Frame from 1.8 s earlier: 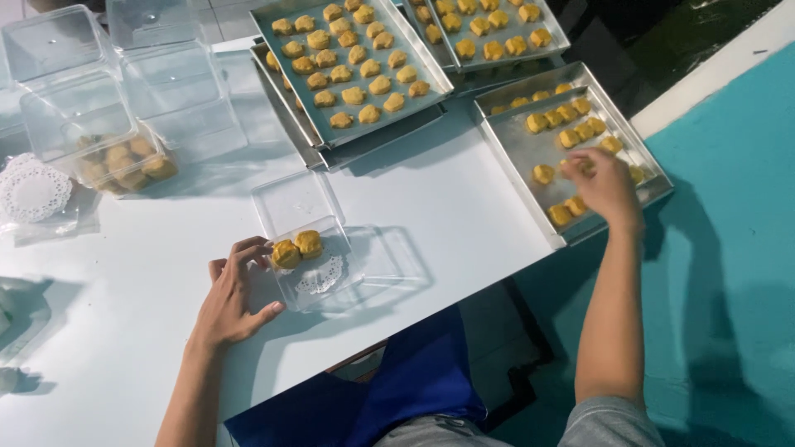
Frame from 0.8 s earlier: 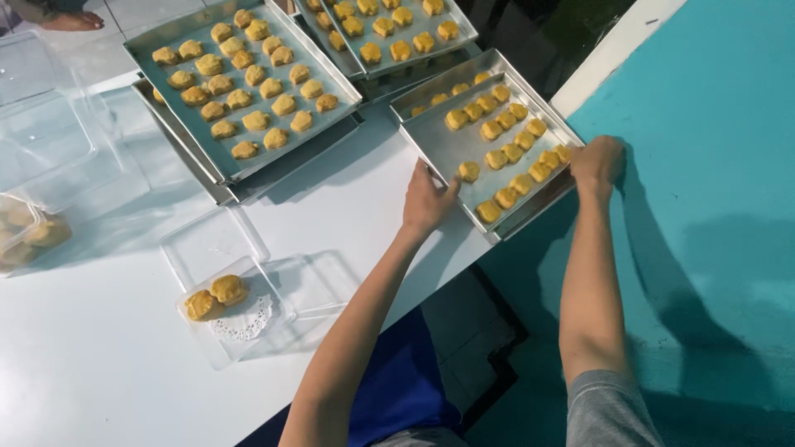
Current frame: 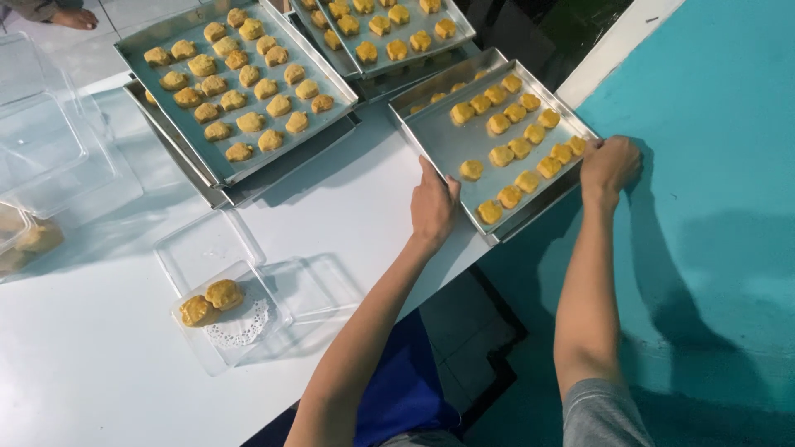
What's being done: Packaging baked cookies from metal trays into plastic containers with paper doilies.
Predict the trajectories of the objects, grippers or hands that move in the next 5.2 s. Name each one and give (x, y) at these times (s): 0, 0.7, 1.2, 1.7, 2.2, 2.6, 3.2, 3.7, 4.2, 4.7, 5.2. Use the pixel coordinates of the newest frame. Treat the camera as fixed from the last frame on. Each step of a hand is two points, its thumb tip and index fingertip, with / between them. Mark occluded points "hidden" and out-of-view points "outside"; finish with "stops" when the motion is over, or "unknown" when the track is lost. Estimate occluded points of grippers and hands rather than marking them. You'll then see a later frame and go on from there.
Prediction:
golden round cookie: (471, 169) (471, 169) (471, 169) (471, 169) (471, 169) (471, 169) (471, 155) (271, 270) (267, 292) (266, 295) (258, 299)
left hand: (452, 175)/(426, 154) (452, 177)/(424, 153) (454, 178)/(423, 150) (453, 178)/(422, 152) (452, 177)/(421, 150) (459, 172)/(419, 157) (301, 446)/(313, 396) (200, 378)/(130, 332) (217, 380)/(149, 332) (217, 379)/(137, 328) (218, 380)/(141, 327)
right hand: (602, 144)/(599, 154) (597, 152)/(593, 163) (596, 152)/(590, 163) (591, 150)/(597, 153) (587, 155)/(595, 159) (509, 169)/(510, 149) (457, 166)/(462, 150) (260, 303)/(237, 283) (256, 318)/(245, 295) (254, 313)/(253, 293) (244, 320)/(238, 292)

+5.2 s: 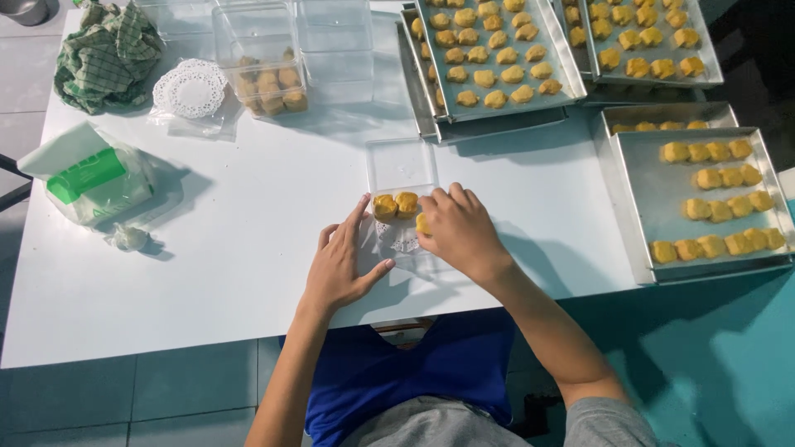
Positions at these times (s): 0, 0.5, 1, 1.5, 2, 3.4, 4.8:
golden round cookie: (424, 223) (424, 224) (424, 219) hidden hidden (425, 203) (425, 203)
left hand: (398, 263)/(364, 195) (395, 263)/(374, 204) (396, 263)/(376, 207) unknown
right hand: (420, 231)/(427, 207) (420, 228)/(429, 219) (427, 229)/(431, 212) (431, 218)/(437, 211) (430, 211)/(432, 215) (432, 220)/(427, 180) (709, 217)/(709, 193)

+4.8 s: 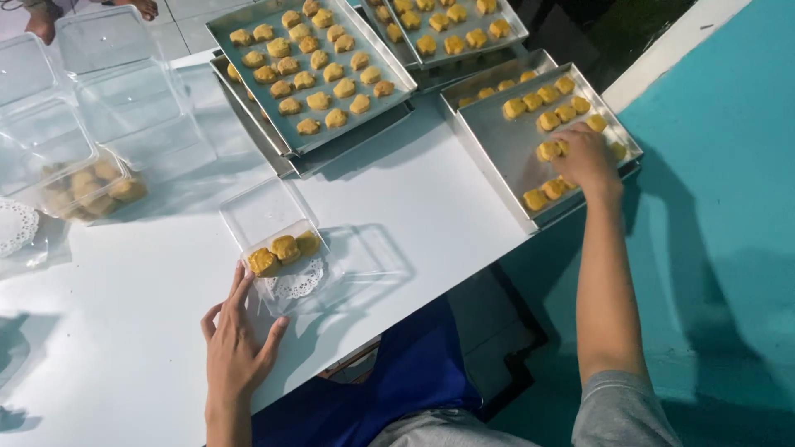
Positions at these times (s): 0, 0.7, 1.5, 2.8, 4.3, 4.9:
clear hinged plastic container with doily: (289, 261) (285, 266) (279, 270) stops
golden round cookie: (549, 150) (499, 148) (293, 251) (309, 235) hidden hidden
left hand: (285, 319)/(250, 275) (284, 318)/(251, 275) (285, 319)/(266, 295) (283, 319)/(265, 292) (284, 319)/(264, 298) (282, 319)/(262, 298)
right hand: (557, 158)/(550, 137) (502, 158)/(505, 141) (316, 251)/(306, 239) (346, 232)/(313, 211) (312, 252)/(296, 239) (311, 245)/(300, 244)

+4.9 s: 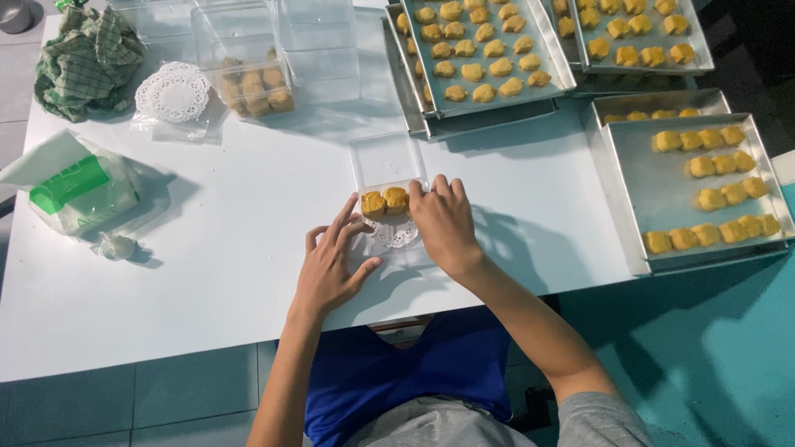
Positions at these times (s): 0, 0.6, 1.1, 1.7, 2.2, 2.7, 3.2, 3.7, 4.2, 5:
left hand: (384, 258)/(370, 234) (385, 254)/(371, 229) (404, 210)/(404, 184) (391, 206)/(397, 189) (388, 209)/(396, 185) (389, 208)/(397, 178) (393, 210)/(397, 184) (392, 208)/(398, 186) (379, 218)/(374, 181) (381, 190)/(382, 172)
right hand: (427, 203)/(418, 198) (420, 217)/(411, 185) (424, 211)/(422, 188) (417, 215)/(416, 180) (428, 200)/(414, 160) (430, 196)/(413, 158) (426, 192)/(407, 157) (424, 203)/(415, 154) (424, 208)/(421, 167) (409, 209)/(406, 184)

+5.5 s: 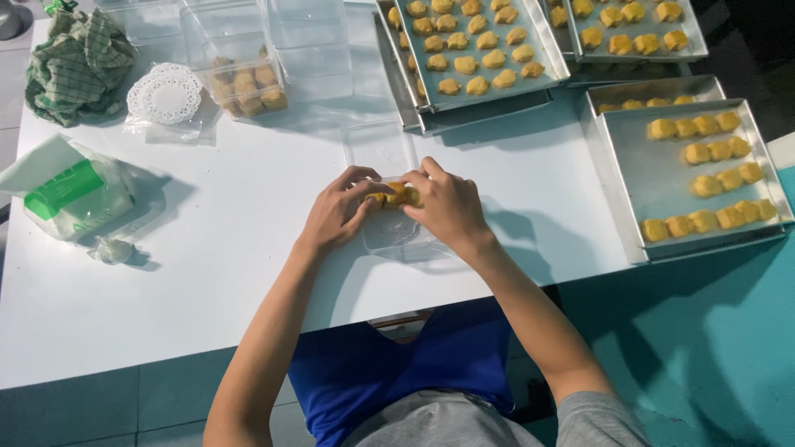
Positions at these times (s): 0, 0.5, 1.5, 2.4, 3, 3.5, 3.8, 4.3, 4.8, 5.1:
golden round cookie: (655, 230) (655, 230) (670, 225) (648, 194) (653, 194) (594, 170) (419, 195) (412, 192) stops
right hand: (410, 209)/(406, 184) (402, 209)/(407, 186) (665, 235)/(675, 216) (637, 202)/(650, 192) (657, 213)/(649, 183) (594, 198)/(599, 160) (424, 208)/(422, 184) (420, 198)/(423, 191) (420, 191)/(414, 190) (415, 207)/(410, 188)

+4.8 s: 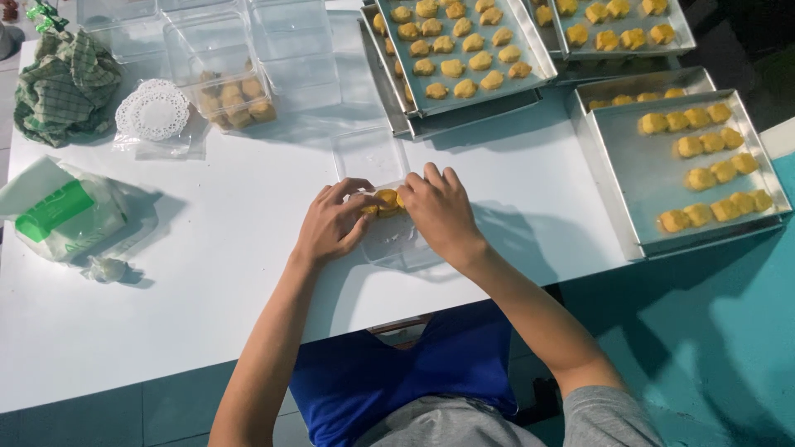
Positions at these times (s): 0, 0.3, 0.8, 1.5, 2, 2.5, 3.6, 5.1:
golden round cookie: (673, 221) (673, 221) (673, 221) (673, 221) (673, 221) (673, 221) (673, 221) (659, 190)
left hand: (371, 217)/(378, 206) (368, 216)/(379, 197) (355, 211)/(364, 176) (353, 206)/(364, 174) (354, 206)/(364, 175) (352, 206)/(363, 176) (365, 205)/(373, 186) (367, 198)/(374, 188)
right hand: (412, 197)/(406, 195) (407, 213)/(401, 194) (407, 218)/(403, 188) (412, 218)/(405, 196) (410, 216)/(404, 195) (408, 215)/(403, 193) (567, 178)/(574, 160) (662, 207)/(667, 180)

